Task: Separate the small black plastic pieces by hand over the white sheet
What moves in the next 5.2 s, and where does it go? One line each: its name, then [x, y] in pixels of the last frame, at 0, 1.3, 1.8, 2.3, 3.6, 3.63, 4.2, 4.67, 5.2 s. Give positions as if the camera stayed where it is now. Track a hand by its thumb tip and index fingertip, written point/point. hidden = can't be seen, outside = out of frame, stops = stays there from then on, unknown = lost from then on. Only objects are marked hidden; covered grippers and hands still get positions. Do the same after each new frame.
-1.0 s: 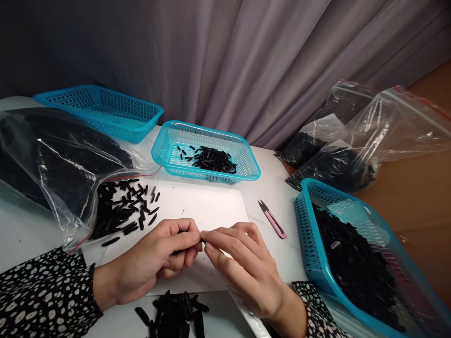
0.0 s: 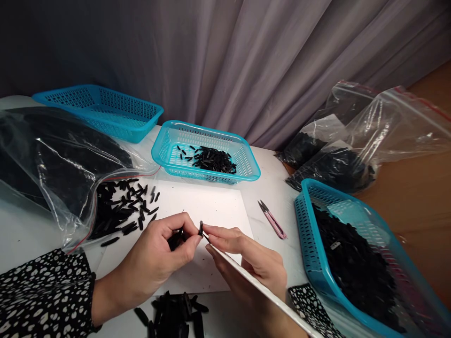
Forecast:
long white stick tool: [262, 289] [254, 297] [280, 289] [261, 294] [266, 292] [266, 292] [258, 300] [266, 292] [262, 299]
left hand: [200, 234]/[192, 248] [211, 227]/[192, 243] [205, 233]/[194, 243] [209, 240]/[196, 241] [209, 235]/[191, 246] [209, 236]/[190, 246] [211, 234]/[192, 247] [205, 235]/[200, 244] [206, 232]/[201, 243]
right hand: [214, 253]/[209, 245] [220, 252]/[215, 248] [234, 248]/[232, 245] [219, 254]/[213, 247] [217, 257]/[213, 247] [218, 257]/[214, 247] [223, 253]/[216, 245] [224, 253]/[215, 248] [225, 259]/[217, 252]

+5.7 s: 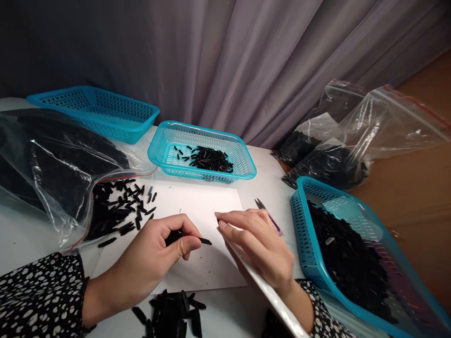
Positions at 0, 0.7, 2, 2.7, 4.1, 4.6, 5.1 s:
long white stick tool: [268, 292] [243, 296] stops
bunch of black plastic pieces: [174, 236] [175, 233] [171, 236] [172, 232] [214, 223] [216, 224] [219, 219]
small black plastic piece: hidden hidden [169, 243] hidden [158, 276] stops
left hand: [203, 237]/[195, 252] [205, 233]/[194, 246] [190, 213]/[194, 201] [189, 206]/[191, 210] [189, 201]/[191, 213] [190, 206]/[185, 217] [133, 274]/[161, 279]
right hand: [225, 230]/[222, 227] [198, 240]/[202, 240] [204, 208]/[201, 224] [204, 208]/[196, 210] [212, 200]/[203, 214] [191, 218]/[187, 220] [197, 215]/[191, 214]

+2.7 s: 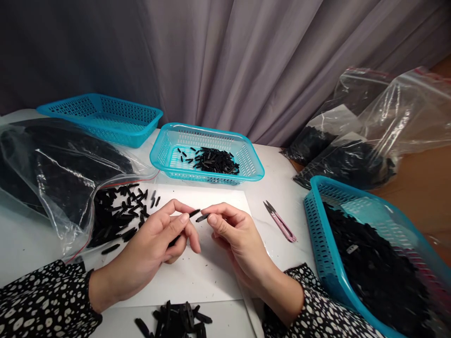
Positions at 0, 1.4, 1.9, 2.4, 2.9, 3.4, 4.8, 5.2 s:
bunch of black plastic pieces: [174, 239] [219, 229] [221, 231] [224, 225] [221, 232] hidden [217, 233] hidden
small black plastic piece: hidden [160, 287] [160, 287] [160, 287] [188, 222] [195, 223] hidden hidden
left hand: [191, 212]/[194, 215] [191, 206]/[194, 219] [192, 213]/[188, 223] [135, 282]/[163, 289] [189, 219]/[181, 236] [196, 220]/[188, 243] [199, 228]/[183, 238] [202, 229]/[184, 241]
right hand: [206, 215]/[199, 215] [215, 206]/[207, 219] [193, 225]/[191, 225] [199, 222]/[194, 219] [217, 214]/[213, 222] [197, 219]/[196, 230] [214, 211]/[206, 227] [199, 218]/[196, 231]

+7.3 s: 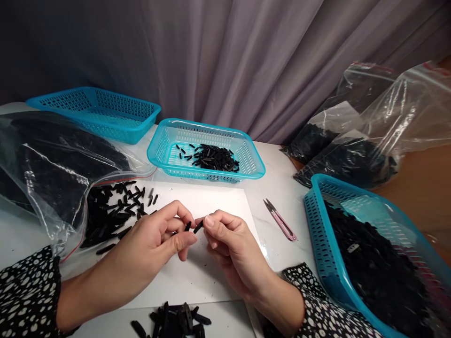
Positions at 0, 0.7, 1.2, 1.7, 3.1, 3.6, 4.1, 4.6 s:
left hand: [197, 227]/[188, 230] [195, 229]/[188, 238] [197, 231]/[193, 236] [198, 228]/[184, 228] [190, 216]/[191, 214] [192, 222]/[190, 220] [189, 214]/[181, 203] [192, 229]/[174, 225]
right hand: [204, 216]/[202, 230] [204, 223]/[201, 237] [207, 218]/[206, 229] [192, 225]/[193, 234] [201, 214]/[194, 219] [198, 215]/[195, 228] [200, 214]/[190, 211] [191, 223]/[189, 232]

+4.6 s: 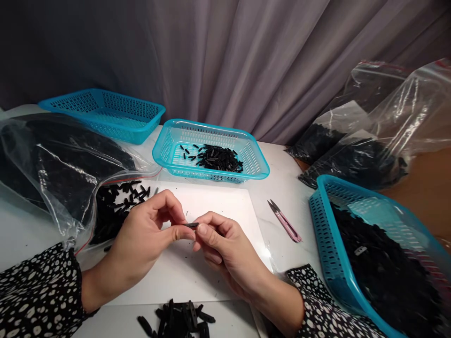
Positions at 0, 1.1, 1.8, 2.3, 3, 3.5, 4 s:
handful of black plastic pieces: hidden hidden [131, 195] [145, 193] [176, 225] [186, 250] [184, 233]
left hand: [197, 227]/[179, 224] [139, 199]/[136, 210] [148, 152]/[138, 176] [158, 162]/[153, 176] [190, 197]/[190, 214] [220, 219]/[213, 239] [204, 215]/[208, 224]
right hand: [197, 221]/[193, 231] [205, 225]/[190, 215] [220, 172]/[213, 181] [130, 212]/[143, 177] [201, 213]/[203, 213] [219, 221]/[212, 222] [216, 221]/[211, 216]

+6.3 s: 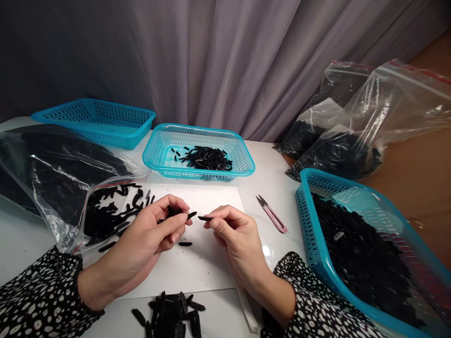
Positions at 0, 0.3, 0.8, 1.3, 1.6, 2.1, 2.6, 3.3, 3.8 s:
handful of black plastic pieces: [173, 212] [172, 215] [171, 221] [173, 216] [171, 219] [175, 226] [173, 231] [169, 222] [169, 224]
left hand: [193, 210]/[187, 211] [197, 213]/[188, 214] [196, 218]/[188, 221] [194, 207]/[189, 215] [196, 208]/[198, 219] [204, 220]/[201, 213] [188, 210]/[194, 212] [197, 213]/[194, 222] [199, 217]/[193, 229]
right hand: [206, 216]/[202, 222] [207, 214]/[211, 225] [199, 222]/[193, 222] [207, 214]/[202, 227] [209, 211]/[210, 229] [196, 225]/[190, 221] [203, 215]/[199, 225] [202, 219]/[198, 223] [202, 221]/[192, 223]

